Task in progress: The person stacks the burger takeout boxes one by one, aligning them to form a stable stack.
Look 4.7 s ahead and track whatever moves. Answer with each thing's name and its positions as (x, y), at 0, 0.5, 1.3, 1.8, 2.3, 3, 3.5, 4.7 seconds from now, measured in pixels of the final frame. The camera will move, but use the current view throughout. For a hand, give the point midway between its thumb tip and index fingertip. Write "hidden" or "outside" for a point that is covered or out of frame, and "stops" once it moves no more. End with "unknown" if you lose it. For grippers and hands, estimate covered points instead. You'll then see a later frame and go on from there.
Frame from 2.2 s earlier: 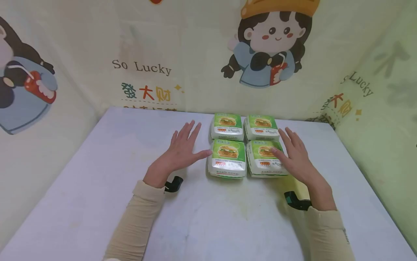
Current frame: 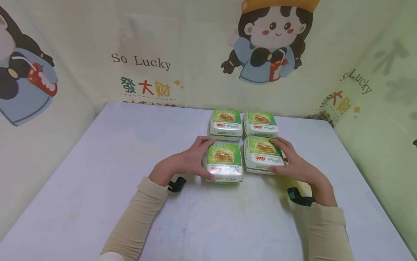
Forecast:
green and white burger box: (223, 162) (222, 162) (222, 163) (220, 164) (219, 164) (221, 176) stops
green and white burger box: (265, 154) (263, 155) (266, 149) (260, 146) (248, 146) (227, 150) (225, 151) (222, 152)
left hand: (215, 159) (214, 158) (212, 159) (211, 160) (211, 158) (211, 158) (211, 159) (203, 153)
right hand: (272, 155) (271, 155) (276, 148) (270, 146) (259, 148) (238, 156) (233, 158) (236, 155)

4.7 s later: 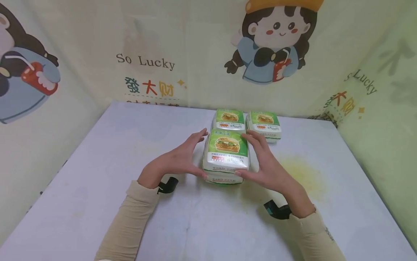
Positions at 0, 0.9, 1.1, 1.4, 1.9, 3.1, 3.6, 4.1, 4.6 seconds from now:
right hand: (239, 155) (262, 139) (267, 130) (269, 124) (269, 122) (268, 123) (269, 124) stops

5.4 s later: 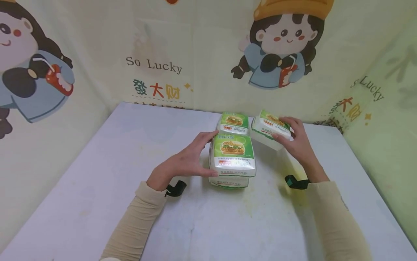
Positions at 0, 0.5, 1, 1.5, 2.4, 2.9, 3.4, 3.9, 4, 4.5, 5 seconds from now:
green and white burger box: (233, 155) (233, 155) (233, 155) (233, 155) (233, 156) (231, 163) (234, 170) stops
green and white burger box: (271, 129) (275, 127) (279, 129) (281, 129) (268, 133) (256, 138) (247, 141) (244, 142) (243, 142) stops
right hand: (278, 126) (283, 126) (289, 128) (293, 127) (279, 131) (264, 139) (256, 145) (252, 146) stops

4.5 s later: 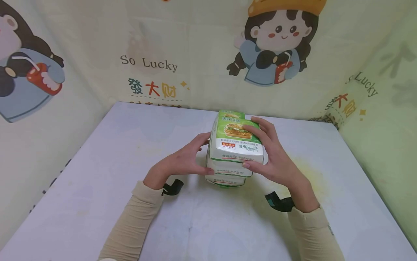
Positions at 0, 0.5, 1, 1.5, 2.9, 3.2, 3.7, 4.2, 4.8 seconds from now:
left hand: (215, 154) (215, 152) (211, 143) (213, 139) stops
right hand: (245, 148) (246, 146) (241, 145) (243, 143) (272, 111) (266, 110) (257, 112) (251, 115) (239, 122)

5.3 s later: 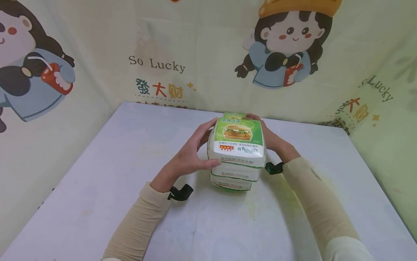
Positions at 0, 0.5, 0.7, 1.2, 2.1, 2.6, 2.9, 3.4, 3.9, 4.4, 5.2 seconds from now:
green and white burger box: (237, 143) (240, 142) (242, 144) (242, 145) (242, 143) (242, 142) (241, 142) (241, 144) (241, 145) (242, 142) (243, 149)
green and white burger box: (237, 116) (238, 115) (238, 116) (240, 116) (249, 113) (252, 107) (257, 103) (263, 97) (269, 91) (269, 86) (259, 109)
right hand: (245, 127) (247, 127) (246, 128) (249, 128) (257, 119) (265, 111) (270, 104) (278, 96) (285, 88) (286, 85) (276, 106)

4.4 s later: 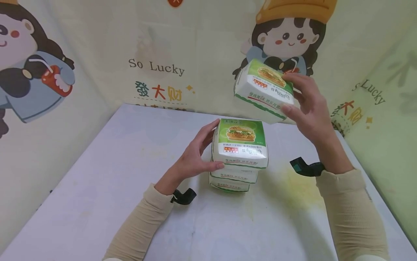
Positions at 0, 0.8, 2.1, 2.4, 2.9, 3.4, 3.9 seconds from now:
green and white burger box: (240, 143) (241, 150) (242, 156) (241, 155) (241, 160) (240, 158) (242, 160)
green and white burger box: (265, 90) (254, 112) (249, 119) (249, 117) (250, 123) (248, 121) (254, 124)
right hand: (281, 89) (272, 109) (270, 116) (269, 115) (266, 120) (263, 119) (267, 120)

